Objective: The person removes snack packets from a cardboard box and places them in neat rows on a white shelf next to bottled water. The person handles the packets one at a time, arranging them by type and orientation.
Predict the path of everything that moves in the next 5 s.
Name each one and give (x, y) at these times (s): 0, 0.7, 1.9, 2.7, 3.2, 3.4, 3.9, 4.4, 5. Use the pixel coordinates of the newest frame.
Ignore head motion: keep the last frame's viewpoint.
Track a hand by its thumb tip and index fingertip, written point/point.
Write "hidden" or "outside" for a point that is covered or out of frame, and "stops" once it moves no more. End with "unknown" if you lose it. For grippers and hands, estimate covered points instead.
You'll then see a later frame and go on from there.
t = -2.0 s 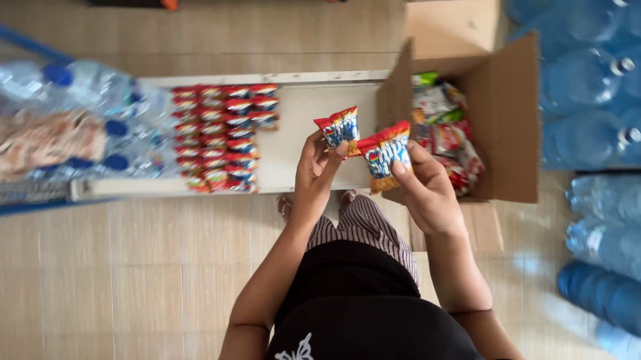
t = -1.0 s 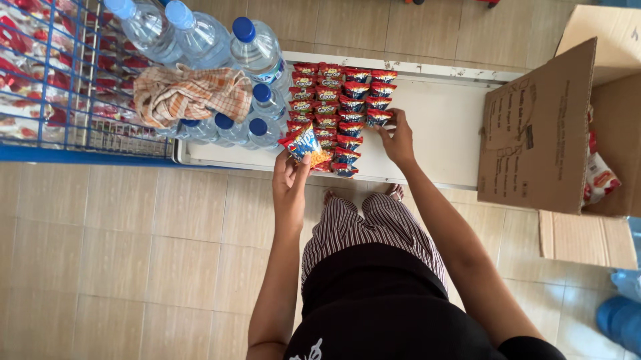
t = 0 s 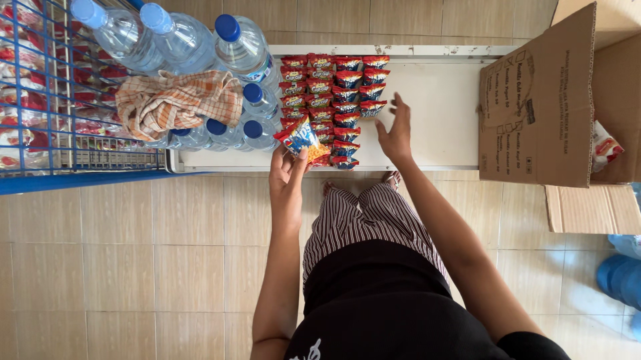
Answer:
red and blue snack packet: (301, 140) (390, 122) (383, 114) stops
red and blue snack packet: hidden hidden hidden hidden (589, 114) (597, 133) (556, 126) (551, 128) (532, 137)
left hand: (302, 153)/(294, 136) (346, 159)/(344, 141) (369, 138)/(373, 131) (609, 132)/(640, 102) (552, 131)/(591, 108) (574, 158)/(596, 111) (572, 136)/(554, 115) (571, 138)/(548, 118) (551, 148)/(532, 130)
right hand: (376, 119)/(398, 91) (390, 133)/(398, 125) (390, 138)/(405, 116) (596, 122)/(605, 100) (601, 119)/(607, 101) (633, 120)/(621, 111) (554, 109)/(568, 82) (507, 94)/(523, 59) outside

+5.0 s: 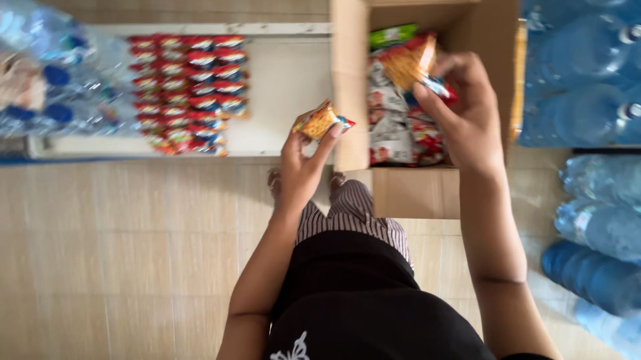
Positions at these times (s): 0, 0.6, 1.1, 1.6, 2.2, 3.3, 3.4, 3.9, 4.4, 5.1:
red and blue snack packet: (322, 122) (173, 150) (142, 149) (145, 145) (136, 151) (209, 146) (201, 158) (215, 124) (233, 133) (232, 139)
red and blue snack packet: (417, 70) (199, 151) (164, 157) (238, 118) (244, 117) (229, 121) stops
left hand: (336, 132)/(326, 114) (193, 156)/(188, 139) (160, 157)/(164, 141) (151, 149)/(158, 135) (142, 154)/(149, 140) (199, 158)/(196, 136) (207, 166)/(205, 141) (191, 158)/(196, 140) (173, 157)/(184, 146) (187, 155)/(199, 147)
right hand: (413, 91)/(434, 73) (208, 185)/(187, 157) (186, 196)/(159, 161) (243, 117)/(253, 107) (243, 119)/(245, 107) (229, 154)/(230, 135) (227, 164)/(226, 145) (233, 136)/(238, 120) (243, 140)/(245, 125) (249, 144)/(251, 125)

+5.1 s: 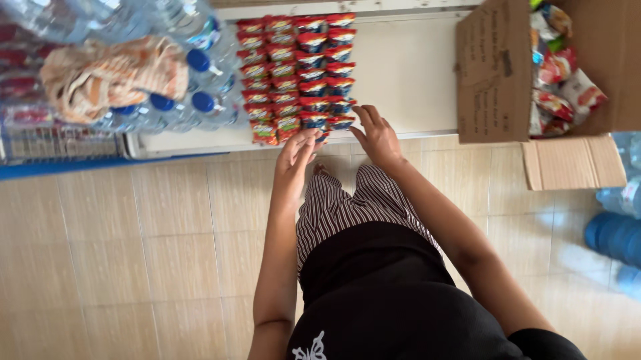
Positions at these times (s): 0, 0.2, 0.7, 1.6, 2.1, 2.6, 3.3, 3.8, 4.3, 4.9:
red and blue snack packet: hidden hidden hidden (628, 40) (580, 86) (522, 105) (411, 120) (364, 124) (334, 127) (336, 130)
left hand: (310, 141)/(314, 133) (327, 132)/(331, 123) (497, 101)/(504, 81) (572, 95)/(563, 66) (563, 85)/(545, 63) (493, 95)/(497, 88) (379, 117)/(382, 104) (356, 122)/(356, 109) (297, 146)/(304, 148) (307, 153)/(313, 142)
right hand: (351, 129)/(355, 108) (360, 130)/(366, 109) (634, 88)/outside (619, 75)/(627, 54) (604, 126)/(624, 112) (543, 116)/(547, 104) (430, 159)/(419, 145) (376, 129)/(375, 113) (345, 133)/(346, 124) (345, 138)/(351, 126)

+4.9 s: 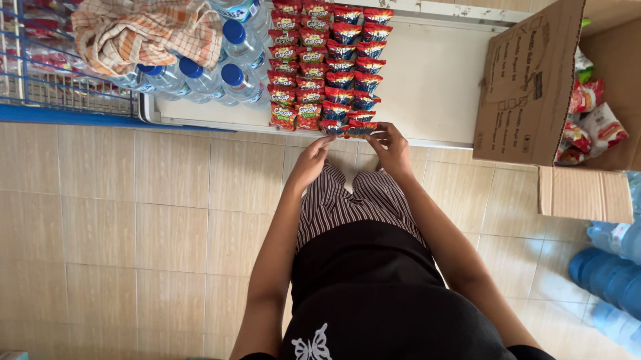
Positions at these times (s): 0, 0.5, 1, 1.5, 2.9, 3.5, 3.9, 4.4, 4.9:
red and blue snack packet: (551, 70) (551, 70) (551, 70) (551, 70) (501, 113) (426, 119) (404, 111) (418, 45) (403, 43)
left hand: (328, 147)/(334, 137) (326, 130)/(333, 122) (504, 119)/(520, 97) (566, 131)/(577, 109) (518, 116)/(505, 95) (408, 122)/(410, 119) (374, 113)/(382, 111) (350, 92)/(357, 77) (350, 92)/(357, 84)
right hand: (368, 138)/(376, 126) (382, 137)/(393, 117) (626, 120)/outside (590, 85)/(604, 44) (568, 144)/(619, 91) (482, 131)/(480, 118) (444, 113)/(442, 107) (435, 36)/(436, 34) (417, 28)/(417, 26)

